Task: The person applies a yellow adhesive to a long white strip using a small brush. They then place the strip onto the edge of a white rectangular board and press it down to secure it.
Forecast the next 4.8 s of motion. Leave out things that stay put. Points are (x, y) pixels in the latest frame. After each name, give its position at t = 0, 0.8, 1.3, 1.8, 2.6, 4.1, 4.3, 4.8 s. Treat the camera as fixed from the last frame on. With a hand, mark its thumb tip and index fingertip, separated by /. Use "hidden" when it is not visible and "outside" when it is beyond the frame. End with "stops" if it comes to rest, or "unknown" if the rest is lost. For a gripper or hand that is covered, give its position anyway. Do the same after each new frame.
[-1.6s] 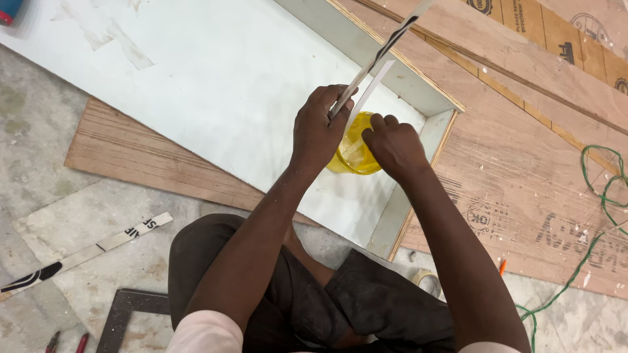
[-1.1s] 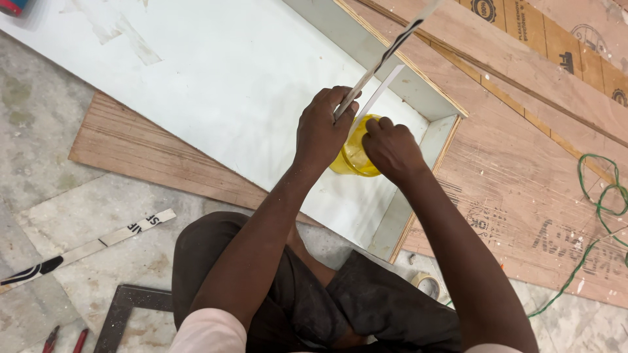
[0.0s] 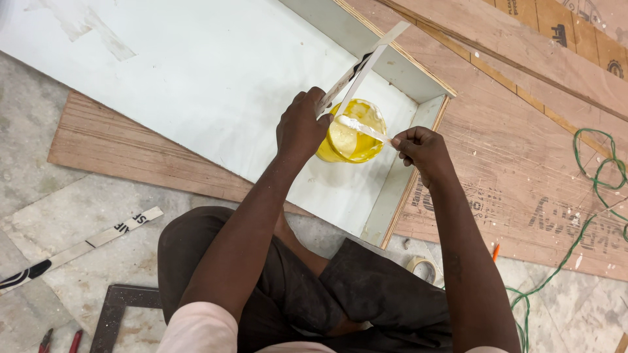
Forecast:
long white laminate strip: (355, 71) (345, 72) (334, 70) (330, 68) (351, 183) (350, 204) stops
small white glue applicator stick: (368, 131) (378, 135) (372, 136) (379, 152) (438, 179) (447, 117) (447, 117) (454, 116)
left hand: (329, 117)/(321, 98) (326, 119)/(316, 107) (328, 116)/(315, 109) (327, 115)/(313, 106) (358, 178)/(369, 166) (367, 194)/(368, 187) stops
right hand: (393, 141)/(397, 142) (400, 152)/(405, 152) (379, 161)/(382, 152) (393, 179)/(394, 170) (439, 215)/(438, 209) (452, 136)/(453, 137) (456, 139)/(457, 140) (466, 134)/(467, 132)

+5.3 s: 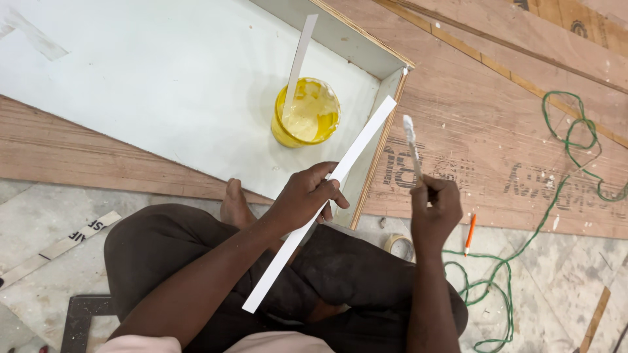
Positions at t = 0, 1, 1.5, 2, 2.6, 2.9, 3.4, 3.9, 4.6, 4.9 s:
small white glue applicator stick: (414, 153) (410, 153) (453, 141) (435, 162) (453, 135) (460, 148) (398, 155) (393, 162) (451, 157) (444, 141)
left hand: (336, 180)/(344, 168) (339, 193)/(353, 175) (341, 196)/(356, 178) (342, 195)/(356, 178) (341, 197)/(355, 178) (340, 191)/(354, 175) (342, 189)/(355, 172) (342, 190)/(357, 171) (341, 188)/(359, 174) (340, 189)/(364, 186)
right hand: (421, 184)/(424, 181) (417, 180)/(418, 176) (462, 172)/(464, 170) (450, 189)/(454, 186) (466, 166)/(469, 163) (455, 186)/(466, 178) (400, 185)/(404, 175) (393, 193)/(393, 187) (447, 184)/(448, 186) (434, 166)/(431, 170)

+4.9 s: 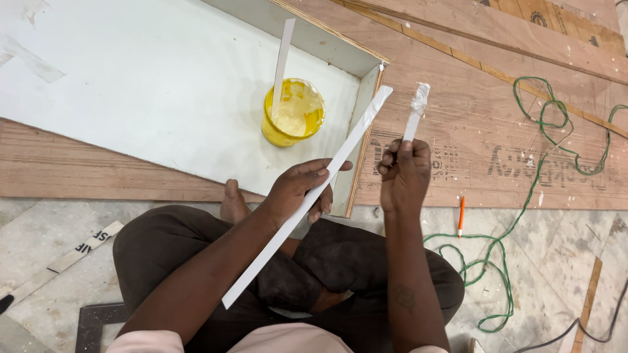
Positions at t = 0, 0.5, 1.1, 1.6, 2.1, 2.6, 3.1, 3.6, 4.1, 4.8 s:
small white glue applicator stick: (414, 118) (398, 107) (423, 129) (408, 124) (381, 137) (376, 141) (396, 121) (384, 134) (383, 128) (371, 126)
left hand: (325, 171)/(348, 166) (330, 179)/(356, 177) (326, 173)/(340, 159) (326, 172)/(339, 156) stops
right hand: (408, 141)/(406, 146) (394, 125)/(394, 130) (422, 152)/(416, 139) (411, 150)/(402, 150) (395, 155)/(395, 159) (374, 162)/(385, 159) (405, 139)/(405, 135) (390, 152)/(396, 145) (393, 148)/(394, 142) (383, 146)/(386, 139)

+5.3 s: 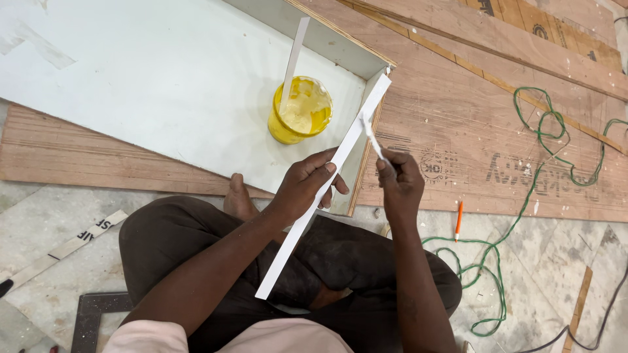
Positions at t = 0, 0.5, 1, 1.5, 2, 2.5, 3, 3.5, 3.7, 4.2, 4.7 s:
long white laminate strip: (322, 185) (323, 184) (324, 182) (322, 176) (327, 169) (326, 165) (326, 156) (327, 152) (326, 151) (333, 137) (334, 142)
small white glue applicator stick: (375, 143) (390, 134) (376, 145) (389, 152) (382, 131) (373, 144) (373, 153) (366, 134) (354, 146) (363, 147) (382, 143)
left hand: (332, 165)/(344, 150) (328, 171)/(343, 146) (329, 168)/(344, 150) (327, 170)/(344, 152) (327, 170)/(342, 147) (323, 171)/(343, 154) (321, 157)/(331, 136) (322, 159)/(337, 143) (321, 160)/(336, 149) (320, 155)/(330, 141) (322, 157)/(334, 136)
right hand: (379, 160)/(382, 154) (400, 152)/(402, 146) (381, 158)/(384, 152) (401, 170)/(403, 165) (391, 146)/(394, 140) (382, 158)/(385, 150) (384, 165)/(386, 162) (374, 147)/(377, 141) (365, 160)/(369, 151) (371, 161)/(376, 153) (389, 158)/(397, 150)

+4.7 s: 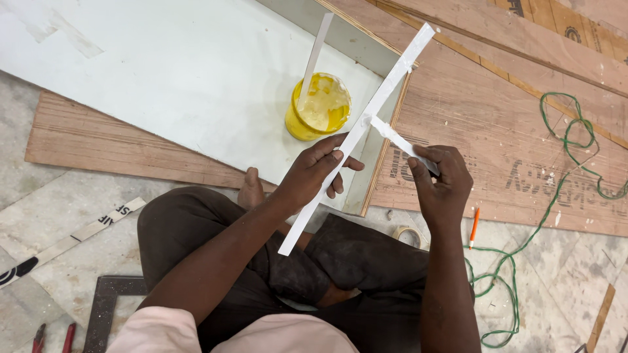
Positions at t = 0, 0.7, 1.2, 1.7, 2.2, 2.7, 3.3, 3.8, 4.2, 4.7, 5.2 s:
long white laminate strip: (352, 139) (357, 131) (364, 128) (364, 128) (364, 128) (366, 126) (274, 79) (273, 61) (282, 71) (321, 66) (358, 84)
small white glue applicator stick: (401, 143) (384, 153) (396, 135) (396, 136) (399, 130) (403, 131) (360, 110) (345, 105) (334, 101) (395, 117) (387, 114)
left hand: (339, 154)/(352, 133) (340, 154)/(352, 134) (341, 160)/(355, 136) (342, 159)/(359, 141) (340, 163)/(358, 148) (339, 162)/(358, 150) (270, 104)/(282, 68) (268, 96)/(276, 73) (275, 100)/(288, 78) (305, 129)/(318, 113) (324, 146)/(342, 127)
right hand: (408, 158)/(417, 150) (401, 171)/(404, 162) (403, 149)/(405, 145) (402, 148)/(406, 144) (404, 142)/(408, 136) (411, 145)/(416, 139) (378, 117)/(384, 115) (330, 100)/(328, 98) (351, 99)/(350, 97) (405, 136)/(405, 132) (408, 141)/(410, 131)

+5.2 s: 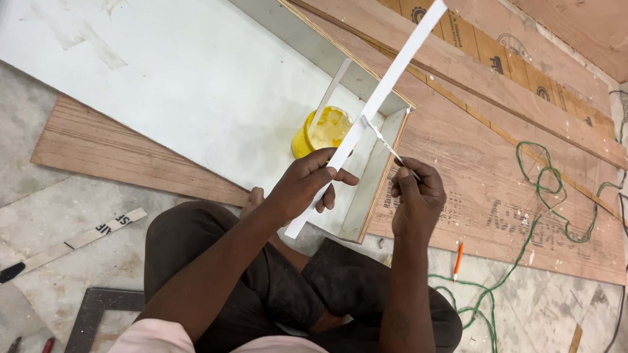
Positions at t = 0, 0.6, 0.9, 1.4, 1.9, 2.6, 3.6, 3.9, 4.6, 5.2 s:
long white laminate strip: (365, 118) (369, 127) (377, 124) (379, 135) (381, 129) (384, 124) (381, 113) (388, 113) (385, 108) (392, 103)
small white glue applicator stick: (387, 145) (398, 149) (418, 150) (421, 133) (414, 137) (423, 120) (383, 165) (408, 134) (383, 151) (409, 128)
right hand: (403, 170)/(406, 162) (404, 175)/(407, 165) (422, 177)/(429, 167) (430, 150)/(430, 143) (426, 157)/(428, 147) (431, 152)/(434, 138) (399, 190)/(401, 177) (417, 162)/(420, 148) (386, 175)/(390, 162) (418, 156)/(423, 142)

